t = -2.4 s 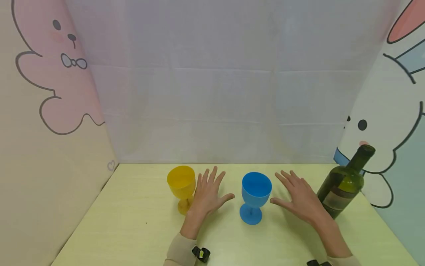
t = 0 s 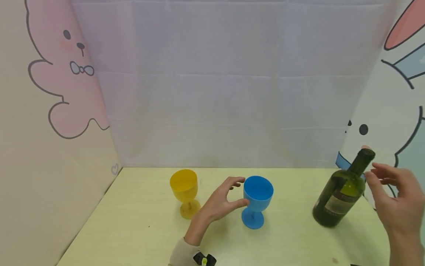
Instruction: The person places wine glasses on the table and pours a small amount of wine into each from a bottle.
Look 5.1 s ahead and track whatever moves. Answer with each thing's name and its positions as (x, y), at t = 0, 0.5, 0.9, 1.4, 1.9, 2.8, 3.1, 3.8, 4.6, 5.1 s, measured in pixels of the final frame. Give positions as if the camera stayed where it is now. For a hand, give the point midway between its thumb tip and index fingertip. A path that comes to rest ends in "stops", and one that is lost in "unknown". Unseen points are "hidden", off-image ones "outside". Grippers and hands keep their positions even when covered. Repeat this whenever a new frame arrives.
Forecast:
right hand: (371, 168) (364, 166) (354, 170) (343, 174) (343, 173) (344, 179) stops

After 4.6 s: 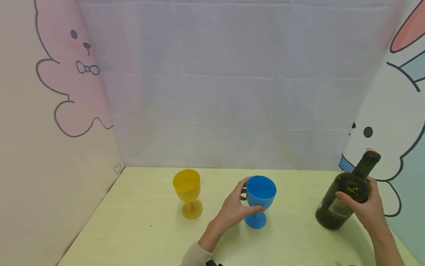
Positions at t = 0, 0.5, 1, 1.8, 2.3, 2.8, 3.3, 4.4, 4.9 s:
dark green glass wine bottle: (347, 194) (347, 194) (347, 194) (338, 190) (331, 188) (325, 191) stops
right hand: (346, 182) (346, 183) (346, 181) (330, 180) (320, 184) (309, 184) (306, 187) (304, 192) (301, 193)

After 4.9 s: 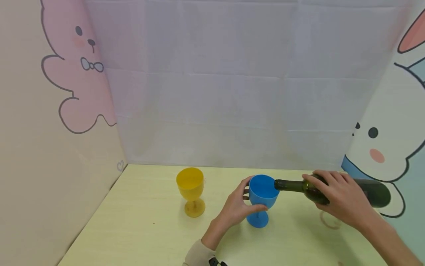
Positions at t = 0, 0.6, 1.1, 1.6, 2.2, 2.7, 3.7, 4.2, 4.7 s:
dark green glass wine bottle: (332, 189) (335, 187) (336, 185) (339, 183) (338, 182) stops

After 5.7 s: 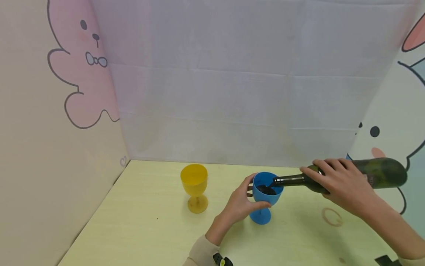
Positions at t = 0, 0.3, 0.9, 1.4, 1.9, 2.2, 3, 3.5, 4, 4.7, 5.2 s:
dark green glass wine bottle: (339, 176) (339, 176) (334, 182) (331, 186) (329, 188) (328, 189) (331, 196) (326, 201) (322, 205) (328, 208) (328, 209)
left hand: (264, 188) (264, 188) (264, 188) (264, 188) (264, 188) (263, 188) (264, 188) (263, 188) (263, 187) (245, 196) (230, 207)
right hand: (310, 182) (310, 183) (308, 185) (305, 188) (305, 190) (302, 190) (310, 193) (308, 197) (307, 200) (315, 204) (313, 204)

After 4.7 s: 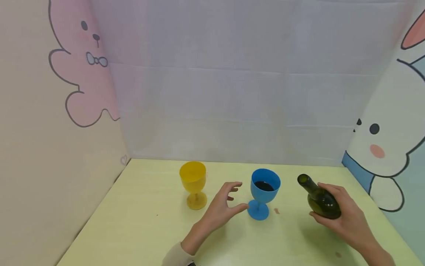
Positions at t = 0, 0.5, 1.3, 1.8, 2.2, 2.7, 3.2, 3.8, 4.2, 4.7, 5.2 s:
dark green glass wine bottle: (326, 205) (326, 206) (324, 207) (323, 209) (322, 209) (323, 208) (326, 208) (321, 198) (313, 184) (297, 169) (284, 162)
left hand: (244, 194) (229, 204) (191, 212) (177, 188) (183, 180) (188, 175) (193, 174) stops
right hand: (313, 201) (311, 201) (310, 203) (309, 205) (309, 205) (307, 204) (311, 204) (306, 193) (296, 178) (279, 168) (265, 163)

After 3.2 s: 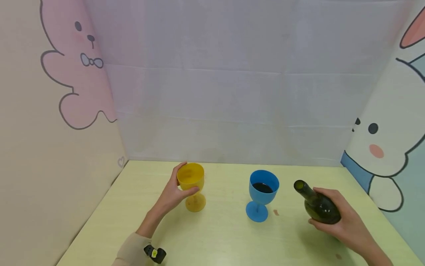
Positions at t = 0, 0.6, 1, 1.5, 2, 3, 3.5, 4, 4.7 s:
dark green glass wine bottle: (325, 209) (320, 200) (312, 186) (295, 171) (283, 164) (261, 160) (252, 160) (246, 160) (244, 159)
right hand: (310, 206) (304, 195) (295, 180) (277, 170) (263, 165) (237, 165) (230, 166) (225, 167) (222, 164)

